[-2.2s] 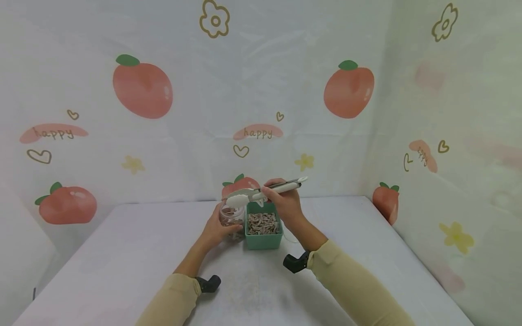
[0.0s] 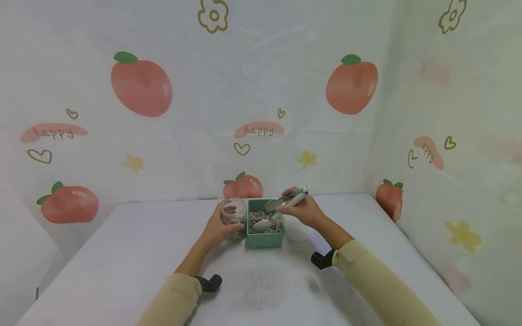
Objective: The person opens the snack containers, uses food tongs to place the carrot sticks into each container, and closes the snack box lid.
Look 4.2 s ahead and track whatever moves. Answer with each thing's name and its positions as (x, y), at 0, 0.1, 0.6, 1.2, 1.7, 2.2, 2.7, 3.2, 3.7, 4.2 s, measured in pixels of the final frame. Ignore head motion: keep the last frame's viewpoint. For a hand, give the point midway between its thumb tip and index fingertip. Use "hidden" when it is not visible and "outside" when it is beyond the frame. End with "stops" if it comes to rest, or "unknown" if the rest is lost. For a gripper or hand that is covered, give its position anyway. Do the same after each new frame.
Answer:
white and steel food tongs: (282, 206) (282, 206) (280, 207) (281, 205) (286, 202) (288, 196) (280, 184) (265, 183) (261, 188) (274, 183)
right hand: (278, 203) (277, 204) (277, 204) (278, 204) (282, 199) (283, 193) (274, 182) (259, 179) (256, 184) (273, 179)

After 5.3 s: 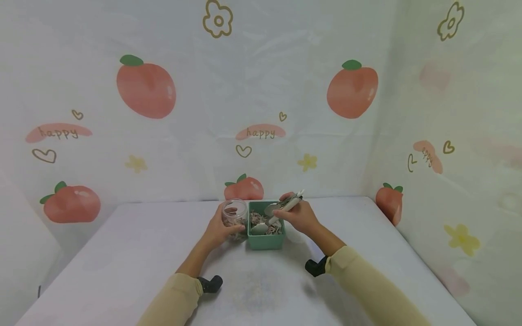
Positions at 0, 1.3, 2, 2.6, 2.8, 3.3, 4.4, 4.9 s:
white and steel food tongs: (280, 210) (281, 206) (290, 197) (279, 188) (271, 189) (264, 194) (286, 200) (281, 211)
right hand: (275, 207) (278, 203) (285, 194) (272, 184) (266, 186) (260, 192) (283, 196) (276, 208)

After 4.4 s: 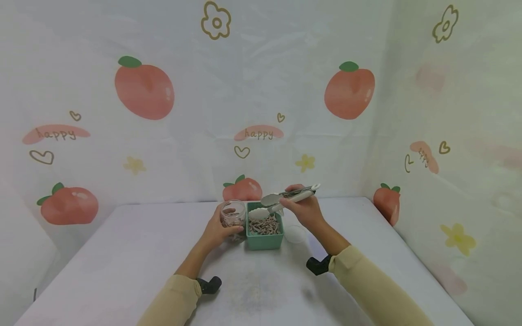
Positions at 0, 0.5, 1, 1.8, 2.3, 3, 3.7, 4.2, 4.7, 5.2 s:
white and steel food tongs: (285, 200) (279, 211) (275, 211) (274, 209) (279, 206) (284, 193) (269, 185) (263, 192) (263, 195) (277, 189)
right hand: (281, 197) (274, 209) (271, 208) (268, 208) (274, 203) (278, 190) (261, 183) (254, 190) (257, 192) (273, 186)

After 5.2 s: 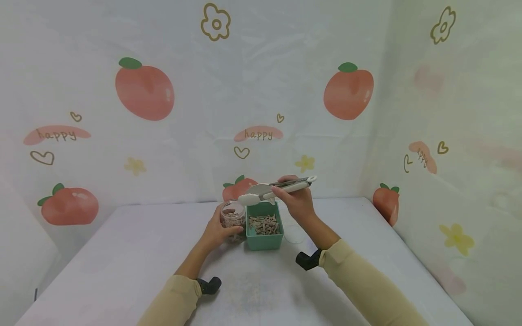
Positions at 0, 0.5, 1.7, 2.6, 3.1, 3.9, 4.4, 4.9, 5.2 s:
white and steel food tongs: (277, 189) (286, 196) (280, 208) (282, 205) (287, 196) (273, 185) (263, 192) (263, 193) (270, 189)
right hand: (272, 186) (282, 193) (274, 208) (278, 203) (282, 193) (266, 183) (258, 190) (259, 190) (266, 186)

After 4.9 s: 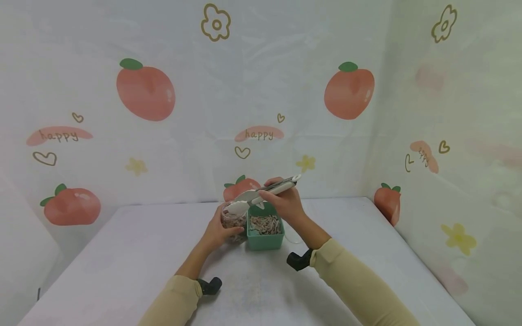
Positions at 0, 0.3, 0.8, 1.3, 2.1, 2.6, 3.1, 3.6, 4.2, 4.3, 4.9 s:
white and steel food tongs: (263, 193) (271, 189) (284, 188) (285, 197) (287, 202) (283, 207) (280, 208) (283, 204) (286, 193) (285, 190) (272, 183)
right hand: (259, 190) (267, 186) (279, 186) (281, 194) (282, 201) (278, 206) (275, 208) (278, 202) (280, 191) (279, 189) (265, 182)

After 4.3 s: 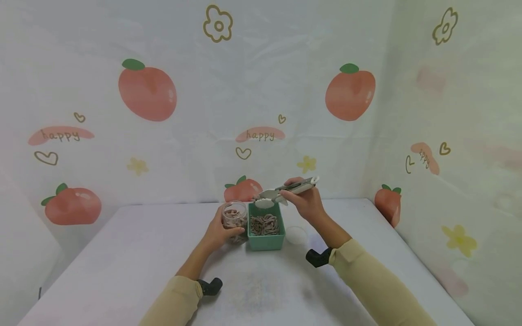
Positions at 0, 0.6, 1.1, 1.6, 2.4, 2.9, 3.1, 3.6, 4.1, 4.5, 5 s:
white and steel food tongs: (286, 191) (274, 184) (264, 190) (268, 188) (285, 197) (282, 208) stops
right hand: (280, 190) (266, 183) (256, 189) (262, 186) (280, 194) (278, 204) stops

